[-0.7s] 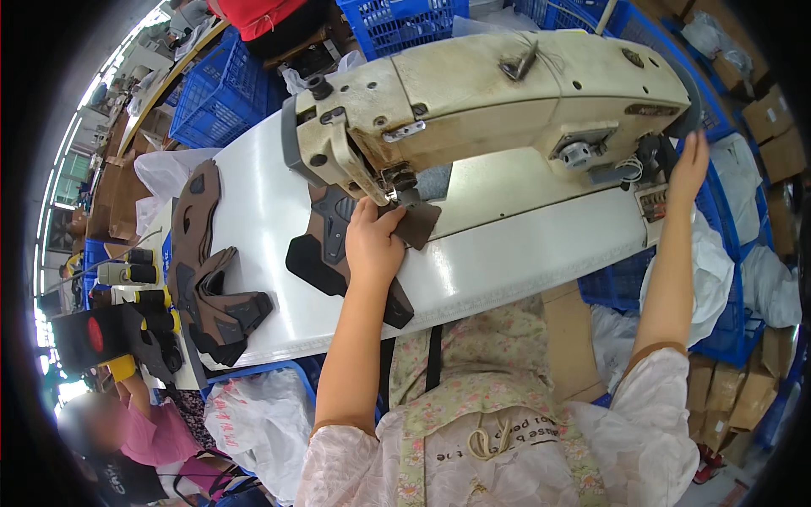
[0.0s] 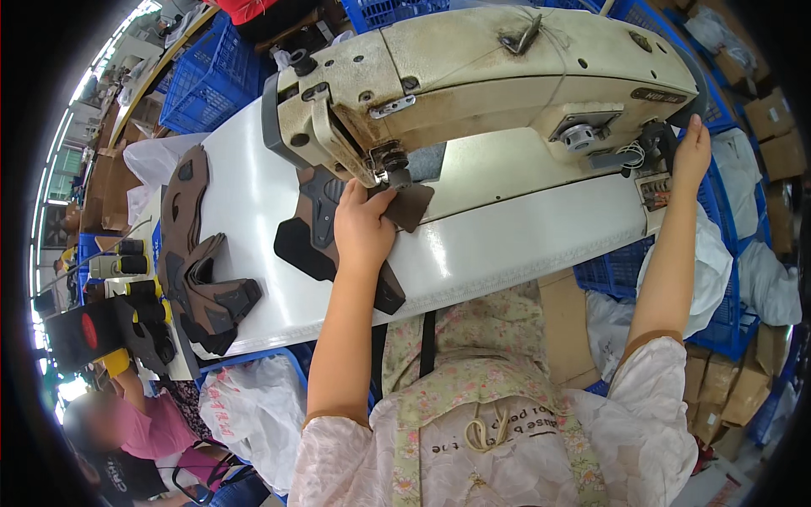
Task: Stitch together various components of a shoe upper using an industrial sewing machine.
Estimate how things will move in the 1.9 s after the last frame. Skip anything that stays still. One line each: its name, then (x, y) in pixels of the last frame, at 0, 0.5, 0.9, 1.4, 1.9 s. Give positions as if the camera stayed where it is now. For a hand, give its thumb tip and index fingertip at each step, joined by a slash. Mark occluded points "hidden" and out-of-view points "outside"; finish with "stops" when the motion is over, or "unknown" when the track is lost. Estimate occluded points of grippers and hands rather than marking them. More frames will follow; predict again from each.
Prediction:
brown and black shoe upper: (326, 203) (325, 204) (328, 196) (332, 179) (378, 203)
left hand: (376, 217)/(393, 187) (373, 217)/(391, 189) (382, 216)/(397, 188) (364, 212)/(391, 191) (352, 212)/(378, 192)
right hand: (693, 112)/(689, 121) (528, 205)/(524, 167) (463, 92)/(464, 85) (480, 115)/(483, 100) (497, 179)/(491, 150)

